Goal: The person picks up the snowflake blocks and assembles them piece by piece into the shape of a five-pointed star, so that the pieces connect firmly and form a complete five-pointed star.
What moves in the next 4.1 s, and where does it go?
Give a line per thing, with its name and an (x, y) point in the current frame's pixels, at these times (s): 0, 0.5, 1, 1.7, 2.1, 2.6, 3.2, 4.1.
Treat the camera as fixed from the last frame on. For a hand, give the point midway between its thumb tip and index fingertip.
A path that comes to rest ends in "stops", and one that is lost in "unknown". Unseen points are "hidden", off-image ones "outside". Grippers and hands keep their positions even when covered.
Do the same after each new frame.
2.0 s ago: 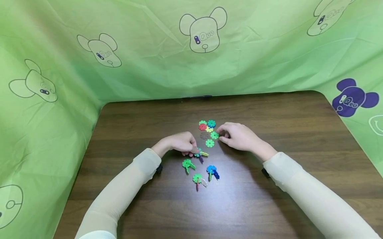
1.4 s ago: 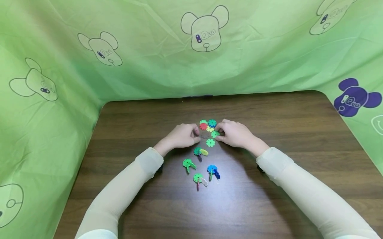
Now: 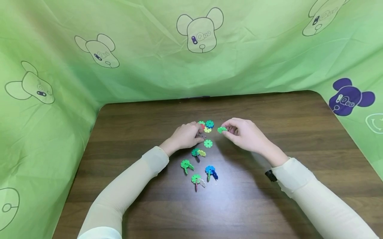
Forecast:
green snowflake block: (222, 129) (221, 131) (215, 133) (211, 135) (211, 132) (208, 125) (209, 126) (211, 127)
green snowflake block: (208, 143) (208, 143) (208, 143) (208, 143) (208, 143) (207, 143) (217, 132) (214, 132)
left hand: (212, 137) (215, 135) (216, 137) (215, 139) (214, 135) (212, 129) (214, 132) (217, 134)
right hand: (232, 131) (232, 133) (226, 136) (223, 137) (220, 134) (217, 143) (227, 135) (224, 134)

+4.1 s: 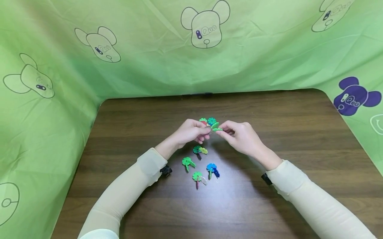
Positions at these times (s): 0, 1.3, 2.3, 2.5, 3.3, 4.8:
brown snowflake block: (209, 130) (202, 136) (200, 135) (200, 135) (201, 135) (186, 120)
green snowflake block: (214, 125) (207, 132) (206, 131) (205, 131) (206, 133) (192, 119)
green snowflake block: (217, 130) (208, 136) (207, 136) (206, 136) (207, 139) (191, 125)
teal snowflake block: (212, 121) (212, 120) (214, 128) (214, 129) (214, 131) (199, 118)
left hand: (220, 132) (212, 138) (210, 136) (210, 136) (210, 137) (197, 122)
right hand: (227, 132) (222, 120) (226, 125) (225, 126) (224, 128) (217, 139)

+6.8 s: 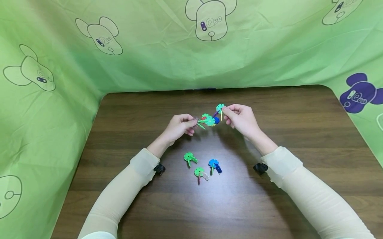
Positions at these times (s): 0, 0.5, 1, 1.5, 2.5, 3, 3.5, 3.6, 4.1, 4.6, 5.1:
brown snowflake block: (196, 121) (196, 122) (196, 121) (195, 122) (191, 118) (189, 119) (189, 120) (189, 120) (191, 123) (186, 121) (186, 121)
green snowflake block: (201, 126) (201, 126) (201, 126) (201, 126) (196, 123) hidden hidden hidden hidden hidden (191, 129)
teal snowflake block: (210, 121) (210, 122) (210, 121) (210, 121) (204, 119) (203, 124) (203, 126) (203, 127) (204, 129) (200, 125) (200, 124)
teal, purple and yellow snowflake unit: (220, 111) (220, 111) (220, 111) (220, 113) (217, 119) (216, 123) (216, 125) (216, 125) (215, 125) (211, 121) (211, 120)
right hand: (233, 111) (232, 112) (233, 112) (232, 113) (227, 123) (229, 127) (228, 128) (228, 128) (228, 128) (228, 118) (227, 121)

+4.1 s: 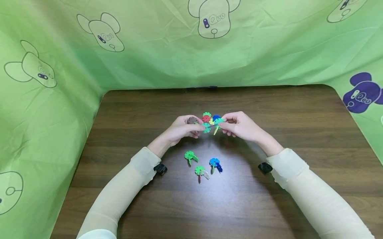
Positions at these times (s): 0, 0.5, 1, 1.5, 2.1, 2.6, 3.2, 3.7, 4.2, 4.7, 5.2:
brown snowflake block: (192, 121) (187, 119) (187, 119) (187, 118) hidden hidden (195, 141) (196, 143) (189, 140) (181, 136) (183, 137)
green snowflake block: hidden hidden hidden hidden hidden (196, 128) (199, 137) (201, 138) (193, 135) (186, 130) (187, 131)
green snowflake block: hidden hidden (192, 127) (193, 126) (197, 131) (197, 133) (202, 141) (204, 143) (196, 139) (189, 134) (190, 135)
teal snowflake block: (206, 127) (202, 124) (202, 123) (202, 121) (204, 122) (202, 124) (204, 131) (205, 133) (198, 129) (190, 124) (192, 125)
teal, purple and yellow snowflake unit: (217, 124) (212, 120) (213, 118) (212, 114) (209, 111) (205, 112) (203, 117) (204, 118) (198, 115) (188, 112) (190, 113)
dark blue snowflake block: (216, 118) (216, 118) (219, 120) (216, 128) (215, 124) (214, 123) (213, 126) (214, 127) (208, 123) (199, 117) (201, 119)
left hand: (214, 126) (209, 122) (209, 120) (209, 119) (212, 123) (212, 116) (212, 117) (214, 119) (207, 116) (198, 112) (201, 113)
right hand: (230, 127) (230, 117) (229, 120) (227, 128) (226, 124) (224, 123) (224, 125) (224, 126) (226, 124) (228, 160) (228, 163)

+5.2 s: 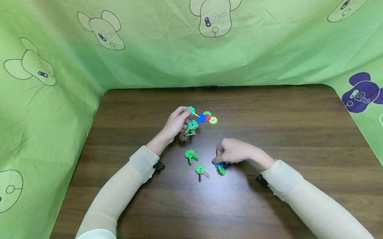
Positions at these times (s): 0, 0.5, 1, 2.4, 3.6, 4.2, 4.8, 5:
brown snowflake block: (183, 136) (187, 138) (188, 138) (199, 148) (196, 142) stops
green snowflake block: (188, 130) (192, 132) (193, 131) (200, 141) (196, 136) stops
green snowflake block: (191, 134) (194, 136) (196, 135) (204, 144) (201, 138) (202, 136) stops
teal snowflake block: (192, 124) (196, 126) (198, 125) (201, 134) (197, 128) stops
teal, purple and yellow snowflake unit: (191, 112) (195, 113) (196, 113) (191, 121) (184, 115) stops
dark blue snowflake block: (202, 118) (206, 119) (207, 118) (206, 126) (200, 118) (201, 117) stops
light blue, green and navy snowflake unit: (221, 167) (221, 123) (221, 115) (217, 119) (209, 109) stops
left hand: (201, 112) (204, 116) (203, 117) (215, 122) (208, 116) stops
right hand: (229, 162) (234, 123) (234, 115) (230, 118) (225, 120) stops

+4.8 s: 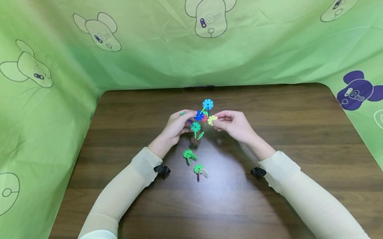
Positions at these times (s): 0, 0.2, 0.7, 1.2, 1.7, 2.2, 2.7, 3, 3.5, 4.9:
brown snowflake block: (195, 141) (195, 141) (198, 142) (211, 144) (212, 146) (212, 148) (212, 151) (210, 149) (196, 132) hidden
green snowflake block: (195, 134) (195, 134) (198, 136) (207, 139) (209, 141) (208, 143) (209, 146) (207, 144) (192, 128) (195, 127)
green snowflake block: (200, 135) (201, 135) (203, 136) (212, 138) (214, 139) (214, 141) (214, 144) (213, 142) (195, 125) (199, 124)
teal snowflake block: (196, 127) (196, 127) (198, 128) (204, 134) (205, 136) (205, 138) (205, 140) (203, 139) (186, 124) (190, 123)
teal, purple and yellow snowflake unit: (183, 114) (183, 114) (185, 116) (192, 131) (192, 134) (191, 136) (191, 138) (189, 136) (174, 126) (177, 125)
dark blue snowflake block: (199, 116) (200, 115) (201, 117) (202, 122) (201, 124) (200, 127) (201, 129) (198, 126) (179, 115) (183, 114)
light blue, green and navy snowflake unit: (207, 106) (207, 106) (208, 107) (203, 109) (202, 111) (199, 113) (200, 115) (196, 113) (174, 104) (177, 103)
yellow snowflake block: (212, 120) (212, 121) (211, 121) (212, 120) (211, 122) (210, 124) (210, 125) (207, 121) (186, 108) (190, 107)
all-green three-piece snowflake unit: (189, 155) (189, 155) (189, 155) (189, 155) (189, 155) (189, 155) (189, 155) (189, 155) (189, 155) (195, 145)
left hand: (207, 113) (207, 113) (208, 115) (211, 113) (212, 113) (215, 117) (215, 119) (212, 115) (190, 104) (194, 102)
right hand: (223, 121) (223, 121) (222, 121) (224, 119) (223, 120) (222, 122) (221, 123) (221, 119) (216, 131) (206, 141)

